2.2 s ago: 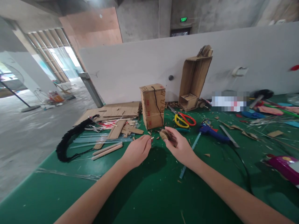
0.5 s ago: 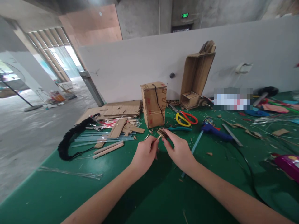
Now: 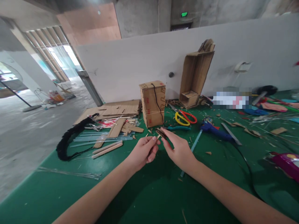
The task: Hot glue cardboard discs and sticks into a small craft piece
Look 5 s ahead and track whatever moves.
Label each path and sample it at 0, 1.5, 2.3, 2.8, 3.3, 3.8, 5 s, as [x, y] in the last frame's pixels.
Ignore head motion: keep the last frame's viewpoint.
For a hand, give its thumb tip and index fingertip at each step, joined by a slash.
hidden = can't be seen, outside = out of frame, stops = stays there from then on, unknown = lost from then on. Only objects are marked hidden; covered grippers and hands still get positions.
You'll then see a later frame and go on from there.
round cardboard disc: [162, 134] [162, 133] [162, 132] [159, 135] [160, 134] [156, 137] [157, 142]
short wooden stick: [158, 137] [159, 137] [159, 137] [160, 133] [160, 133] hidden [156, 143]
left hand: [157, 136]/[160, 144] [159, 140]/[158, 147] [160, 140]/[159, 144] [159, 138]/[158, 145] [160, 141]/[160, 142] [153, 139]/[155, 138] [141, 138]/[139, 139]
right hand: [165, 141]/[160, 129] [165, 138]/[160, 128] [165, 138]/[161, 127] [163, 141]/[158, 131] [164, 140]/[161, 129] [159, 146]/[154, 135] [165, 140]/[165, 141]

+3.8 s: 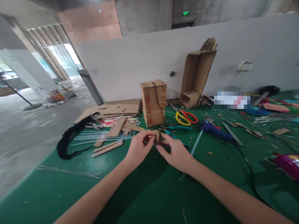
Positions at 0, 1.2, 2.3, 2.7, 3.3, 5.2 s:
round cardboard disc: [156, 136] [158, 142] [160, 145] [160, 145] [160, 145] [158, 139]
short wooden stick: hidden [157, 142] [164, 145] [164, 145] [164, 145] hidden
teal-handled cutting pliers: [176, 131] [176, 131] [176, 131] [174, 122] [184, 126] [182, 123]
left hand: [154, 138]/[155, 137] [141, 137]/[139, 138] [152, 136]/[150, 137] [162, 134]/[160, 132] [143, 122]/[142, 121] [161, 135]/[162, 138]
right hand: [159, 146]/[154, 135] [166, 139]/[166, 140] [176, 130]/[176, 126] [177, 127]/[177, 126] [185, 133]/[189, 136] unknown

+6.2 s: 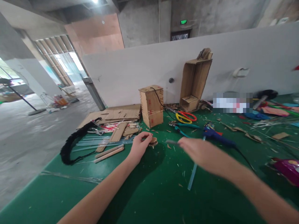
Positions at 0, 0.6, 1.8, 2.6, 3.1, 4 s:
round cardboard disc: [153, 142] [158, 138] [157, 139] [158, 141] [159, 142] [161, 141]
short wooden stick: [153, 144] [157, 141] [157, 140] [158, 141] [159, 141] [160, 140]
slim metal utility knife: [174, 142] [172, 166] [166, 146] [163, 145] [163, 147] [166, 150]
left hand: [152, 136]/[154, 137] [156, 132]/[157, 132] [156, 132]/[157, 133] [157, 133]/[158, 133] [158, 134]/[160, 134] [159, 134]/[161, 134]
right hand: [180, 152]/[179, 157] [183, 164]/[176, 165] [171, 146]/[174, 147] [176, 150]/[166, 142] [179, 153]/[166, 144] [182, 154]/[169, 145]

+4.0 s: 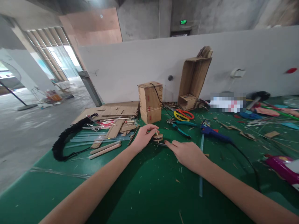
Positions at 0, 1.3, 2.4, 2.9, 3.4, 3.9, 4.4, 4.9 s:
right hand: [179, 150]/[166, 141] [180, 149]/[167, 143] [180, 147]/[166, 139] [178, 147]/[166, 140] [180, 148]/[166, 141] [172, 143]/[175, 144] [168, 143]/[176, 146] [168, 146]/[176, 148]

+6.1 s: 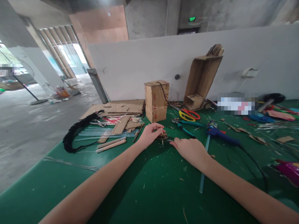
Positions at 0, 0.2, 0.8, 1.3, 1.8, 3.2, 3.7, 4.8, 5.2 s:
right hand: [172, 143]/[179, 145] [172, 144]/[179, 146] [173, 143]/[181, 146] [171, 145]/[178, 147] [171, 147]/[179, 149] [171, 144]/[178, 147] [170, 148]/[177, 151] [168, 147]/[173, 152] [170, 143]/[177, 146]

